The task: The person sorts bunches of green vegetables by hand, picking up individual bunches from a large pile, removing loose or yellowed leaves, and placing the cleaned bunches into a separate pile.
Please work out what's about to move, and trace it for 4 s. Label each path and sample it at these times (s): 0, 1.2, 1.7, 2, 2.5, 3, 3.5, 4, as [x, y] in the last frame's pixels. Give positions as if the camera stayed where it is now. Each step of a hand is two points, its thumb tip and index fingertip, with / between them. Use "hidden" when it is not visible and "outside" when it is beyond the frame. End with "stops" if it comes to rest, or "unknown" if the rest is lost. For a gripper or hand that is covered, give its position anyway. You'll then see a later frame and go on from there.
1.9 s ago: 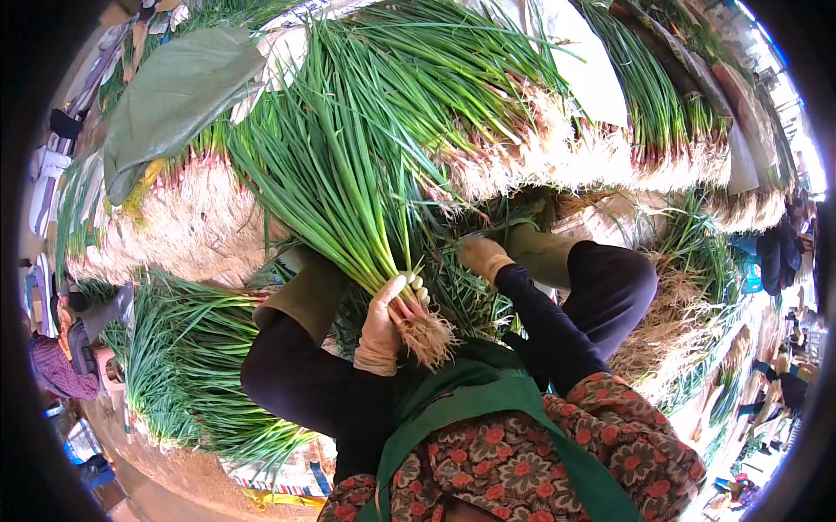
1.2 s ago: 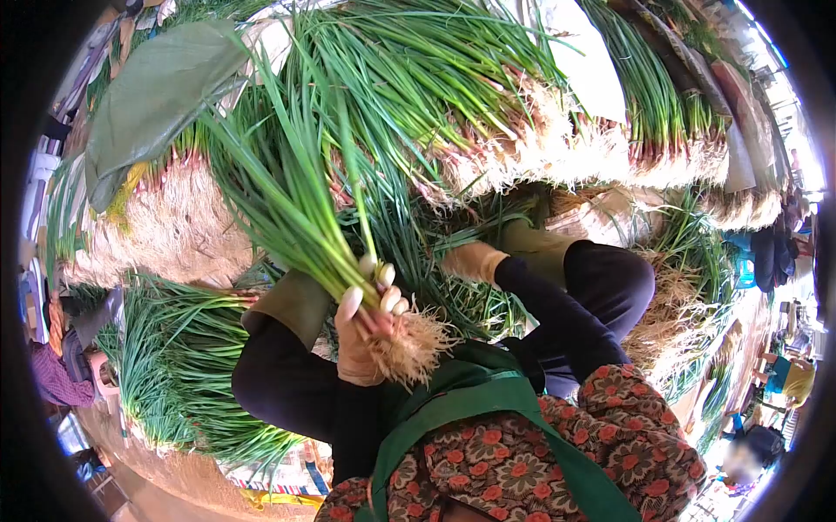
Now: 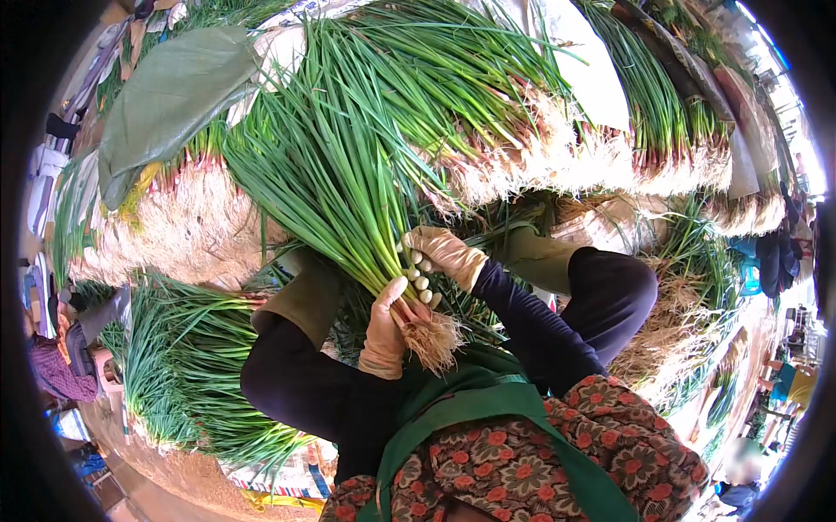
large bunch of green onions: [350, 215] [285, 223] [331, 212] [332, 208] [339, 213] [335, 210] stops
left hand: [397, 280]/[414, 278] [385, 292]/[399, 269] [387, 281]/[405, 261] [387, 279]/[406, 261] [397, 275]/[413, 269] [392, 274]/[406, 262] [393, 270]/[414, 255] [391, 275]/[410, 264]
right hand: [407, 234]/[403, 246] [514, 256]/[510, 243] [513, 225]/[503, 210] [425, 212]/[435, 206] [410, 245]/[409, 253] [436, 207]/[444, 197] [433, 262]/[428, 258] [407, 221]/[423, 212]

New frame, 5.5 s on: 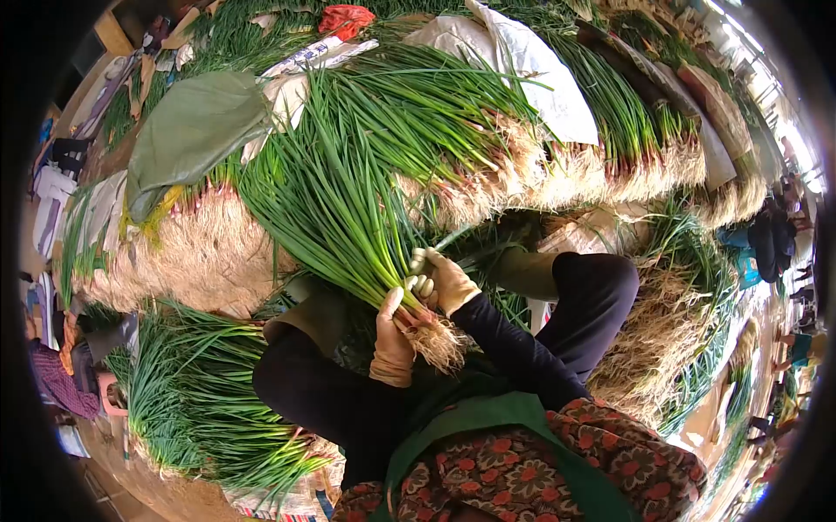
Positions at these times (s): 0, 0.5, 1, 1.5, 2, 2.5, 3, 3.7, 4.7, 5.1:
left hand: [393, 286]/[416, 281] [381, 283]/[399, 265] [398, 276]/[413, 270] [392, 281]/[411, 279] [397, 276]/[418, 265] [401, 277]/[416, 270] [391, 286]/[405, 276] [390, 283]/[409, 272] [379, 291]/[398, 275] [378, 281]/[403, 266]
right hand: [431, 247]/[420, 256] [441, 207]/[448, 197] [425, 270]/[428, 269] [409, 261]/[400, 265] [427, 176]/[439, 161] [443, 227]/[437, 229] [443, 231]/[444, 227] [569, 200]/[565, 184] [426, 312]/[426, 309] [430, 191]/[436, 174]

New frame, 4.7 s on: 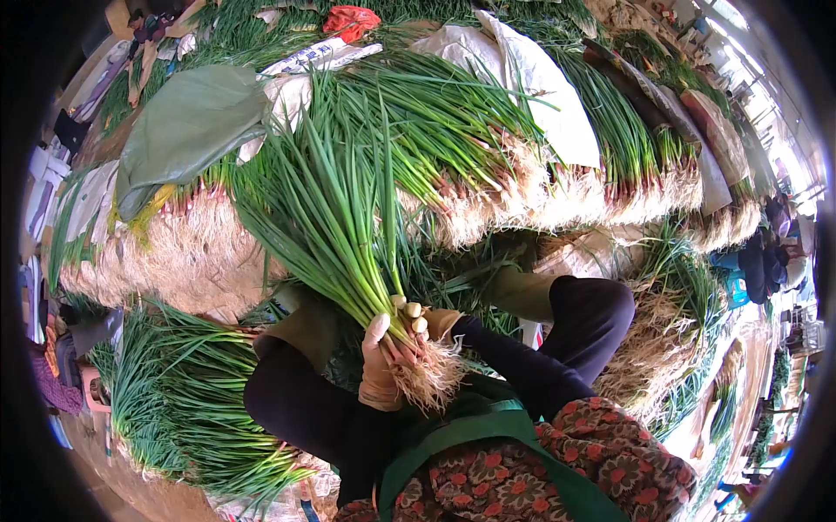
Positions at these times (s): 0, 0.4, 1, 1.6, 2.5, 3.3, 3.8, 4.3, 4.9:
large bunch of green onions: [345, 241] [336, 235] [349, 247] [351, 259] [340, 248] [348, 246] [344, 248] [350, 247] [342, 247]
right hand: [420, 330]/[420, 327] [431, 207]/[437, 190] [422, 257]/[410, 268] [434, 261]/[424, 274] [413, 225]/[422, 215] [403, 292]/[406, 290] [412, 292]/[414, 290] [414, 290]/[411, 296] [426, 287]/[431, 288]

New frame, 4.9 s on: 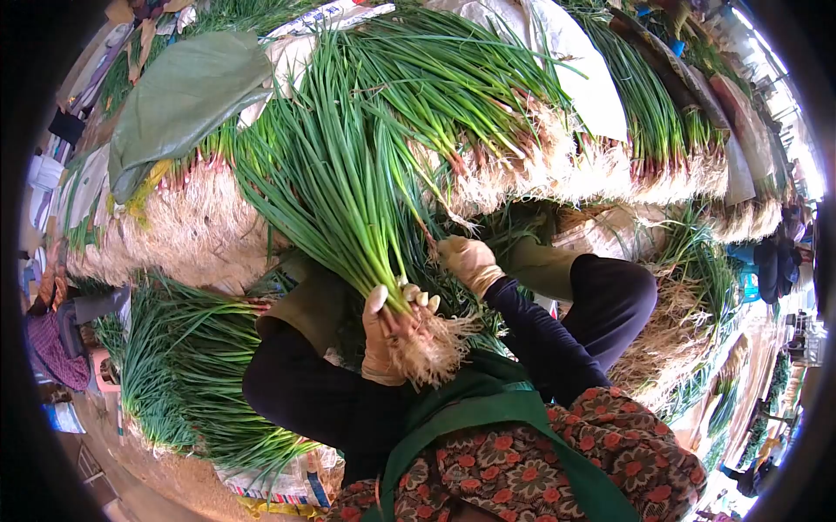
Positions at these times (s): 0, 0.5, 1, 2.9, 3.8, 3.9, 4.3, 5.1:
large bunch of green onions: [347, 219] [332, 212] [335, 212] [348, 215] [355, 219] [347, 218] [356, 215] [337, 226]
left hand: [382, 288]/[402, 284] [397, 284]/[419, 273] [414, 288]/[434, 306] [376, 286]/[414, 269] [390, 285]/[420, 274] [375, 290]/[408, 278] [380, 282]/[425, 264] [408, 299]/[439, 287]
right hand: [440, 259]/[445, 260] [436, 256]/[437, 253] [437, 264]/[436, 262] [433, 264]/[431, 260] [427, 246]/[427, 261] [405, 259]/[408, 263] [441, 202]/[437, 197] [427, 251]/[414, 265]

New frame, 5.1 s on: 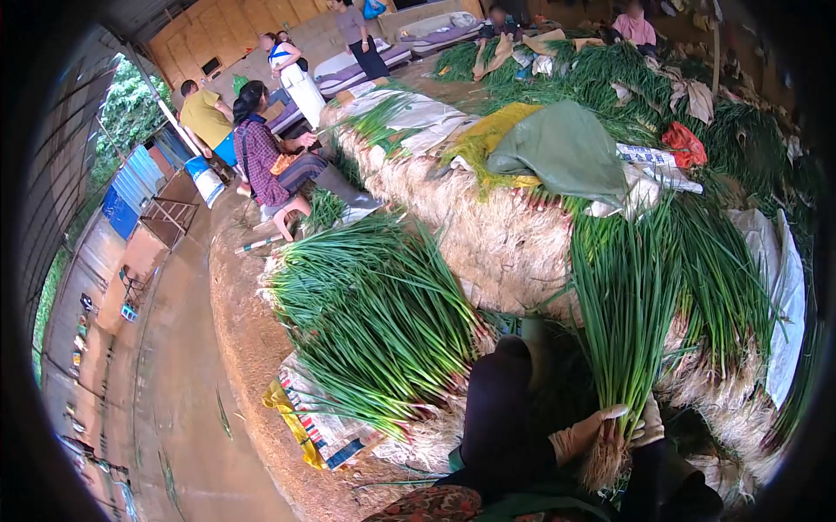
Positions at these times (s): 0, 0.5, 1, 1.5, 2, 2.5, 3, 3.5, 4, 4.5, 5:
large bunch of green onions: [624, 333] [630, 328] [628, 350] [624, 352] [618, 353] [616, 352] [623, 350] [609, 355] [664, 313] [689, 319] [587, 202]
small bunch of green onions: hidden hidden hidden [624, 361] [633, 350] [635, 363] [695, 273] [447, 290] stops
left hand: [623, 407]/[637, 417] [618, 401]/[631, 412] [622, 402]/[644, 415] [623, 408]/[640, 418] [617, 408]/[632, 420] [617, 408]/[630, 420] [633, 417]/[640, 420] [628, 412]/[635, 422] [691, 361]/[700, 373] [734, 353]/[742, 366] [620, 283]/[638, 265]
right hand: [647, 391]/[633, 394] [663, 383]/[659, 391] [653, 424]/[653, 418] [642, 405]/[640, 398] [644, 413]/[646, 407] [646, 402]/[641, 396] [652, 339]/[637, 345] [507, 288]/[513, 259] [699, 438]/[694, 422] [713, 446]/[715, 436] [709, 431]/[698, 437]

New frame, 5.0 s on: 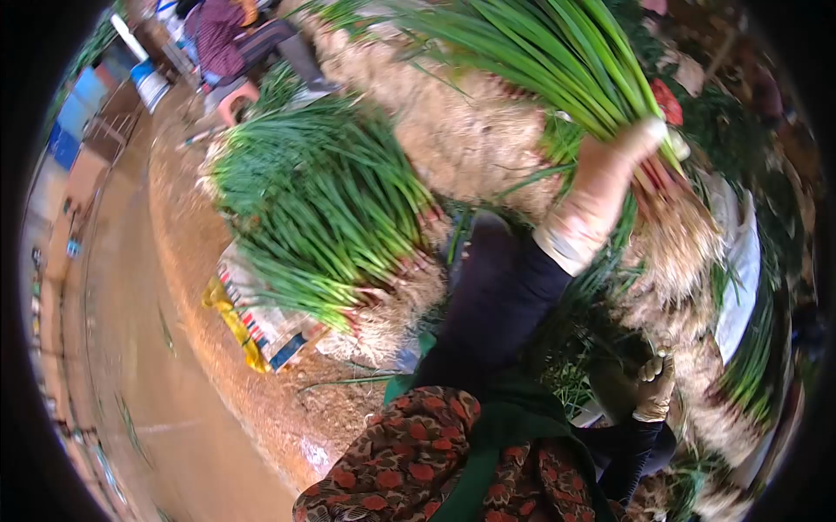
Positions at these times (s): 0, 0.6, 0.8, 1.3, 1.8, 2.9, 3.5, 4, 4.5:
large bunch of green onions: [588, 78] [345, 234] [354, 238] [365, 227] [365, 227] hidden hidden hidden hidden
left hand: [645, 124]/[654, 121] [374, 249]/[379, 252] [373, 267]/[371, 272] [388, 197]/[385, 186] [364, 152]/[362, 148] [543, 206]/[554, 205] [618, 322]/[617, 318] [609, 287]/[611, 298] [595, 280]/[606, 291]
right hand: [671, 350]/[661, 354] [594, 322]/[588, 328] [596, 329]/[593, 331] [548, 327]/[545, 326] [509, 319]/[513, 325] [561, 339]/[568, 339] [670, 301]/[671, 302] [585, 304]/[586, 301] [618, 291]/[607, 289]

